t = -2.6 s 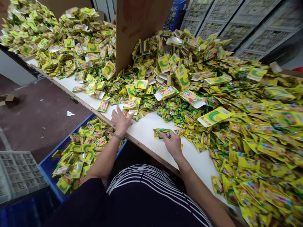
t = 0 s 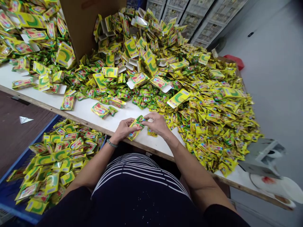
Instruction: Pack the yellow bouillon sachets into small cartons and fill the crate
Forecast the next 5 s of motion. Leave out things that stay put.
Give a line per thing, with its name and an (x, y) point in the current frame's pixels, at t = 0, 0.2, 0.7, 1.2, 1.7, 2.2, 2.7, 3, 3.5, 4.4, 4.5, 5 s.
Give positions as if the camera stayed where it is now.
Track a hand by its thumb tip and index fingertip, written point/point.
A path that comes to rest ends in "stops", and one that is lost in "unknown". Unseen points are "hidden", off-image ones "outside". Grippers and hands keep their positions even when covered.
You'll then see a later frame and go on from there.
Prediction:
small yellow-green carton: (100, 110) (100, 110) (100, 110) (100, 110) (100, 110) (100, 110) (95, 109) (106, 106) (122, 124) (143, 129) stops
green sachet: (113, 111) (113, 111) (113, 111) (113, 111) (113, 111) (113, 111) (109, 110) (125, 121) (137, 126) (154, 124) (155, 122) (153, 121)
left hand: (141, 129)/(139, 123) (141, 129)/(139, 122) (135, 121)/(129, 114) (135, 122)/(131, 117) (137, 125)/(132, 118) (133, 122)/(130, 117) (98, 113)/(88, 106) (112, 111)/(104, 104) (119, 116)/(107, 115) (151, 129)/(148, 124) (150, 127)/(148, 122) (152, 125)/(149, 122)
right hand: (140, 121)/(141, 121) (141, 119)/(140, 120) (139, 118)/(139, 114) (137, 123)/(135, 117) (138, 122)/(136, 121) (136, 129)/(132, 120) (113, 120)/(108, 112) (128, 127)/(124, 122) (141, 131)/(136, 127) (155, 126)/(153, 124) (155, 123)/(154, 123) (153, 119)/(153, 118)

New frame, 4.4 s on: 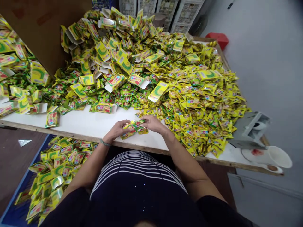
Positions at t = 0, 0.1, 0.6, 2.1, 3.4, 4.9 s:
yellow sachet: (143, 131) (143, 131) (143, 131) (135, 120) hidden hidden
left hand: (134, 129)/(133, 125) (134, 128)/(133, 123) (134, 126)/(133, 122) (133, 127)/(132, 123) (128, 124)/(126, 117) (128, 126)/(128, 120)
right hand: (140, 125)/(139, 123) (138, 123)/(138, 122) (136, 119)/(137, 118) (134, 122)/(134, 117) (130, 125)/(129, 123) (131, 127)/(128, 125)

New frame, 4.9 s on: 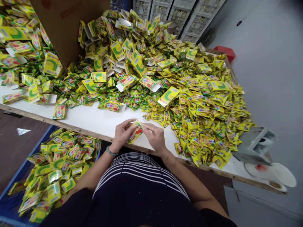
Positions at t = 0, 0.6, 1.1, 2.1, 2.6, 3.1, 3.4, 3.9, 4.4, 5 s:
small yellow-green carton: (111, 106) (111, 106) (111, 106) (131, 122) (134, 130) stops
bunch of yellow sachets: hidden hidden hidden (149, 118) (144, 123) (144, 120) (143, 122) (143, 122) (141, 124) hidden
left hand: (138, 126)/(137, 120) (137, 125)/(136, 119) (84, 138)/(79, 135) (135, 123)/(133, 120) (137, 127)/(136, 123) (136, 127)/(136, 123) (137, 129)/(136, 123) (139, 129)/(136, 123) (137, 131)/(135, 125) (137, 125)/(134, 119)
right hand: (142, 127)/(138, 125) (141, 125)/(137, 122) (139, 116)/(135, 113) (151, 116)/(151, 117) (145, 120)/(146, 121) (143, 120)/(145, 119) (140, 123)/(143, 122) (142, 121)/(143, 125) (140, 125)/(143, 128) (140, 122)/(137, 121)

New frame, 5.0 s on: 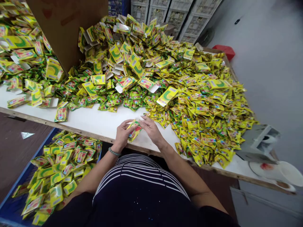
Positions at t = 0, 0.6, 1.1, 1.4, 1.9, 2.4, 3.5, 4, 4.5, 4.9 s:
small yellow-green carton: (134, 131) (137, 137) (137, 136) (138, 137) (136, 137) hidden hidden hidden hidden hidden
bunch of yellow sachets: hidden hidden hidden hidden hidden hidden (144, 128) (147, 127) (147, 129) (158, 123)
left hand: (137, 126)/(133, 120) (138, 133)/(136, 127) (138, 133)/(131, 126) (138, 133)/(133, 126) (139, 133)/(134, 124) unknown
right hand: (139, 123)/(137, 121) (141, 128)/(140, 127) (138, 128)/(137, 128) (140, 128)/(138, 129) (136, 129)/(133, 128) (151, 105)/(150, 100) (147, 125)/(147, 124) (149, 126)/(151, 125) (146, 127)/(145, 126) (155, 125)/(155, 124)

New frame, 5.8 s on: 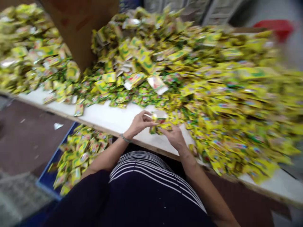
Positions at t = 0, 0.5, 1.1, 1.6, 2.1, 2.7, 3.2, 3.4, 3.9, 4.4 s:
bunch of yellow sachets: (163, 127) (162, 126) (149, 119) (147, 120) (153, 118) (150, 118) (153, 121) (152, 120) (148, 121) hidden
small yellow-green carton: (158, 119) (147, 129) (142, 132) stops
left hand: (158, 124)/(154, 119) (148, 128)/(146, 124) (143, 132)/(145, 127) (143, 132)/(145, 127) stops
right hand: (158, 128)/(158, 125) (153, 128)/(157, 126) (145, 122)/(147, 120) (144, 121)/(152, 125) (150, 119)/(155, 120) (149, 121)/(151, 122) (151, 122)/(153, 120) (150, 123)/(151, 121) (146, 121)/(145, 121) (145, 123)/(142, 124)

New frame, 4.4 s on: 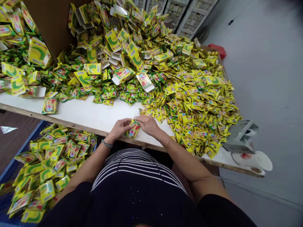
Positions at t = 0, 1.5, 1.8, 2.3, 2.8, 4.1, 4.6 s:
left hand: (137, 126)/(136, 122) (135, 126)/(129, 119) (135, 126)/(130, 120) (136, 127)/(131, 120) (136, 127)/(133, 120) (83, 148)/(69, 143) (57, 168)/(43, 166)
right hand: (137, 120)/(134, 121) (135, 122)/(135, 122) (136, 121)/(134, 123) (137, 121)/(135, 122) (139, 126)/(136, 121) (120, 137)/(116, 130) (121, 137)/(118, 132)

